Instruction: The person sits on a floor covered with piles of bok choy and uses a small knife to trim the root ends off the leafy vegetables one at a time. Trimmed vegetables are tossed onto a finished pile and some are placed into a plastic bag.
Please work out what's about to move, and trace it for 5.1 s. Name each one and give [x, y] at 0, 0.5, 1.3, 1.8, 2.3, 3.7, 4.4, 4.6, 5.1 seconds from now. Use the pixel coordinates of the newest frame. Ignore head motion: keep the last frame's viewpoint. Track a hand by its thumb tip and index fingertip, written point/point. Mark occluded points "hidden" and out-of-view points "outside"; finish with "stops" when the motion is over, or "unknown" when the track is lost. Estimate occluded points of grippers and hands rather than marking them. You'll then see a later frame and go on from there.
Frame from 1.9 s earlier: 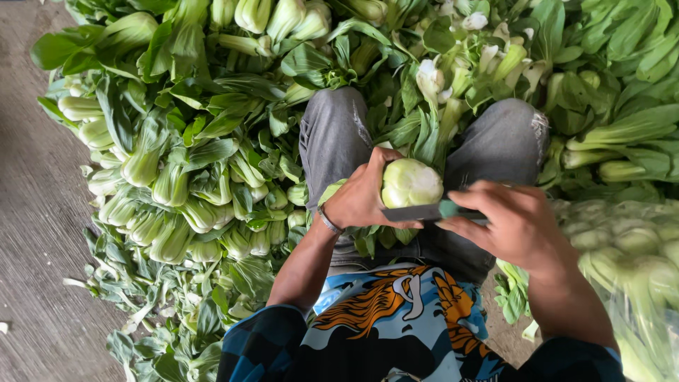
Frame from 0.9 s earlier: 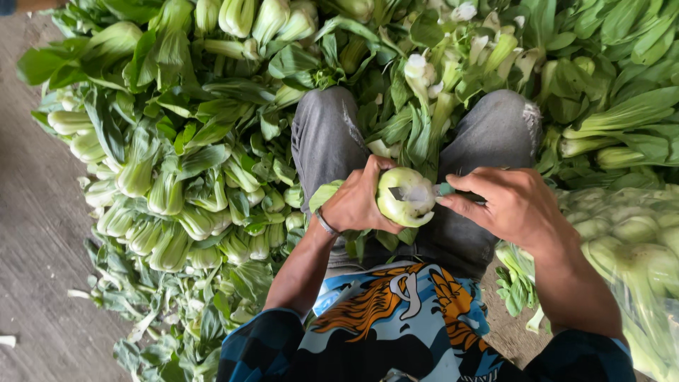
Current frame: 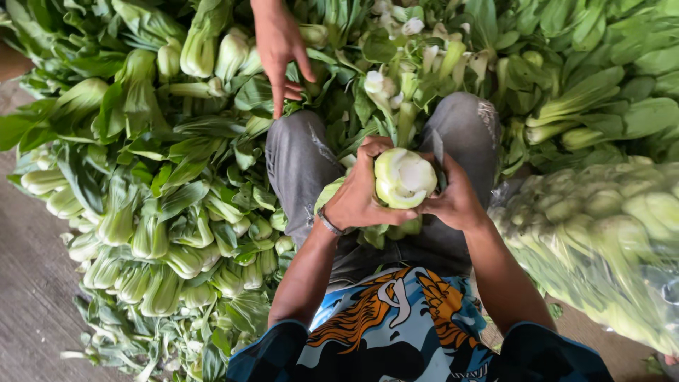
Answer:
small knife with green handle: [440, 164] [431, 167] [420, 170] [426, 154] [424, 151] [401, 209] [399, 214] [401, 221] [458, 160]
large bok choy head: [403, 179] [551, 133] hidden hidden hidden hidden hidden hidden hidden
large bok choy head: [116, 216] [116, 216] [116, 216] [118, 245] [79, 239] [343, 186] [346, 192] [346, 200] [346, 216]
left hand: [414, 213]/[388, 146] [360, 109]/[331, 89] [224, 220]/[202, 229] [154, 221]/[136, 260] [159, 183]/[109, 224] [389, 222]/[371, 158] [386, 226]/[370, 161] [383, 224]/[366, 167] [395, 241]/[373, 183]
right hand: [409, 208]/[415, 160] [626, 167]/[618, 142] [404, 168]/[399, 159] [408, 157]/[402, 149] [408, 153]/[401, 147] [412, 219]/[423, 197] [412, 225]/[420, 203] [412, 235]/[420, 211] [460, 170]/[471, 154]

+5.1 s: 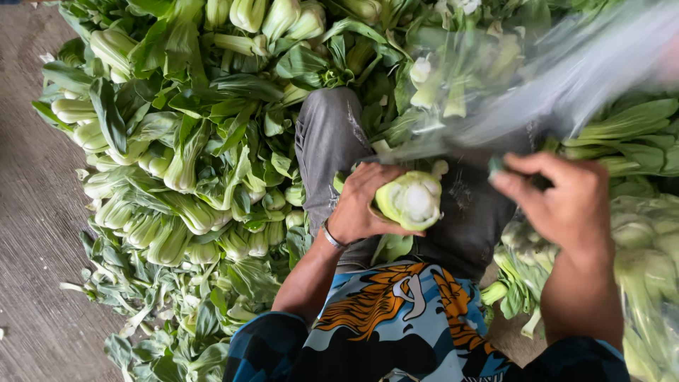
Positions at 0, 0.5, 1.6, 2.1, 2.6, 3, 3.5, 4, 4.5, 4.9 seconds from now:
small knife with green handle: [496, 167] [434, 211] [555, 123] [500, 187] [655, 250] [547, 170] [525, 171] [465, 160] [438, 179] [434, 193]
large bok choy head: [410, 199] [404, 200] [401, 161] [457, 187] hidden hidden hidden hidden hidden hidden
bok choy head: hidden hidden hidden hidden hidden hidden [304, 6] [303, 37] [409, 155] [408, 174]
left hand: [415, 236]/[404, 175] [402, 229]/[393, 176] [423, 195]/[398, 138] [409, 153]/[410, 146] [376, 133]/[359, 116] [281, 104]/[270, 94] outside [327, 65]/[292, 28] [409, 178]/[406, 130] [405, 199]/[411, 155]
right hand: [497, 177]/[512, 163] [449, 219]/[462, 202] [499, 129]/[532, 103] [462, 202]/[481, 166] outside [566, 153]/[547, 154] [506, 165]/[501, 156] [467, 162]/[465, 151] [440, 193]/[460, 177] [441, 207]/[457, 189]

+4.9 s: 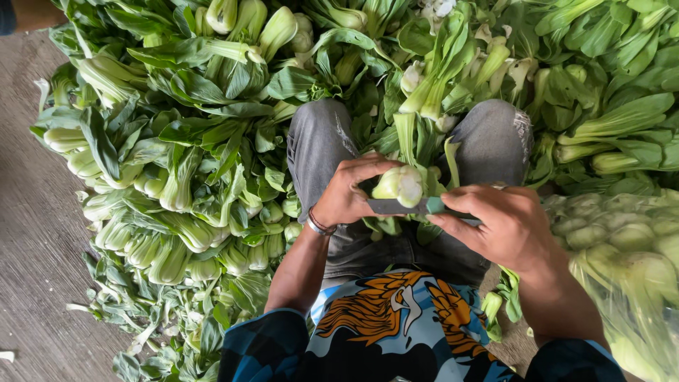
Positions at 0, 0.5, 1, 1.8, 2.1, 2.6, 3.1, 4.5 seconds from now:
small knife with green handle: [426, 206] [431, 212] [475, 184] [450, 172] [513, 165] [626, 98] [483, 160] [429, 186]
bok choy head: [401, 187] [402, 198] [406, 201] [419, 182] [469, 187] hidden hidden hidden
bok choy head: [277, 32] [277, 32] [277, 32] [277, 32] [277, 32] [277, 32] [287, 14] [402, 168]
left hand: [400, 211]/[403, 167] [401, 222]/[406, 179] [405, 230]/[408, 183] [418, 208]/[410, 166] [367, 129]/[354, 109] [310, 59]/[294, 29] [289, 38]/[270, 10] [404, 190]/[406, 156]
right hand: [434, 220]/[449, 202] [436, 225]/[452, 206] [477, 202]/[491, 180] [429, 204]/[444, 174] [487, 177]/[491, 158] [584, 96]/[582, 80] [474, 162]/[475, 147] [442, 188]/[457, 173]

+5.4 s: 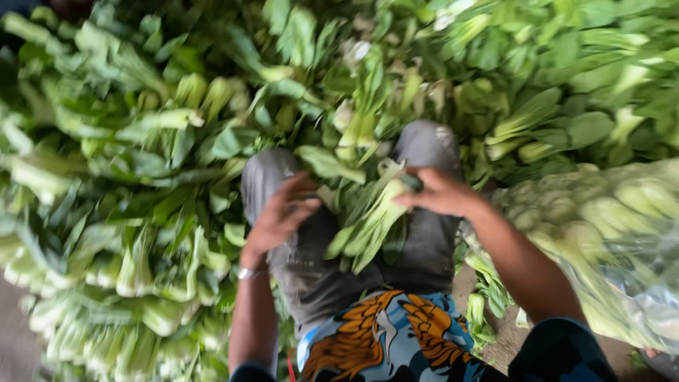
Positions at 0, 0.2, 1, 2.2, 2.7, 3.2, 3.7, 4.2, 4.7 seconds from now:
small knife with green handle: [412, 183] [609, 67] [482, 140] [447, 159] [502, 200] [432, 185] [407, 196] [377, 210] [404, 161]
bok choy head: [217, 95] [217, 95] [217, 95] [392, 164] [446, 196] [411, 197] [388, 211] [343, 195] [353, 224]
bok choy head: [191, 91] [191, 91] [191, 91] [358, 137] [304, 168] [324, 225] [327, 257] stops
left hand: [311, 207]/[304, 175] [249, 192]/[231, 173] [234, 139]/[202, 105] [380, 184]/[339, 128] [333, 197]/[305, 142] [394, 257]/[369, 203] [390, 232]/[373, 185] [365, 216]/[351, 191] [370, 242]/[358, 214]
right hand: [406, 185]/[411, 167] [627, 17]/[604, 29] [463, 147]/[467, 137] [414, 185]/[423, 152] [443, 234]/[464, 179] [389, 215]/[422, 179] [393, 229]/[408, 205] [379, 216]/[393, 196] [401, 176]/[415, 173]

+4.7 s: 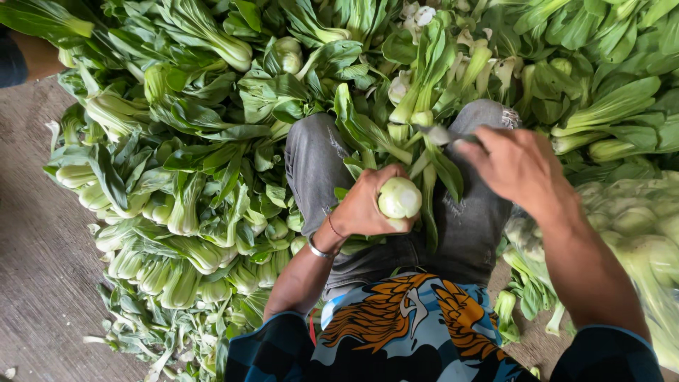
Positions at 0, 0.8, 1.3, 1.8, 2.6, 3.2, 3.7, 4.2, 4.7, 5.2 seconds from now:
small knife with green handle: [462, 139] outside [463, 164] [435, 199] [423, 197] [411, 206] [451, 178] [418, 169] [412, 194] [467, 120]
bok choy head: [361, 236] [370, 209] [359, 207] [387, 164] [388, 174] [386, 187] [388, 170] [395, 184] [380, 180] [383, 204]
left hand: [413, 219]/[404, 189] [390, 219]/[390, 198] [390, 232]/[392, 203] [415, 188]/[388, 134] [400, 186]/[378, 154] [405, 190]/[370, 170] [406, 193]/[378, 150] [399, 217]/[389, 161] [399, 208]/[392, 167] [395, 230]/[399, 191]
right hand: [457, 155]/[471, 153] outside [455, 166]/[452, 157] [432, 208]/[455, 183] [421, 209]/[445, 187] [416, 204]/[439, 191] [449, 180]/[447, 168] [399, 192]/[408, 162] [411, 206]/[432, 181] [456, 135]/[477, 146]

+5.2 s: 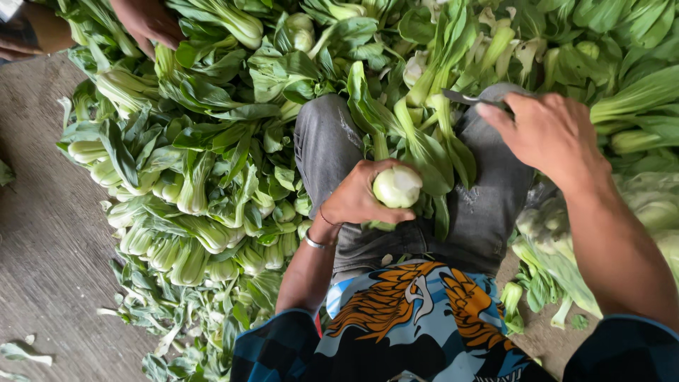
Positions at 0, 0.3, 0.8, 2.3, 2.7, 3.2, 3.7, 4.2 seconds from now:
small knife with green handle: [488, 103] [425, 173] outside [473, 119] [453, 149] [437, 178] [485, 164] [423, 186]
small bok choy head: hidden hidden hidden hidden [267, 105] [395, 162] [393, 175] [398, 174]
left hand: [406, 216]/[412, 176] [379, 144]/[389, 135] [299, 166]/[290, 157] [298, 92]/[293, 74] [291, 112]/[250, 92] [418, 185]/[386, 138] [412, 204]/[403, 161] [412, 199]/[405, 164]
right hand: [475, 119]/[497, 132] [411, 194]/[411, 183] outside [459, 124]/[446, 113] [438, 150]/[429, 145] [403, 192]/[428, 155] [452, 189]/[454, 159] [415, 201]/[445, 182]

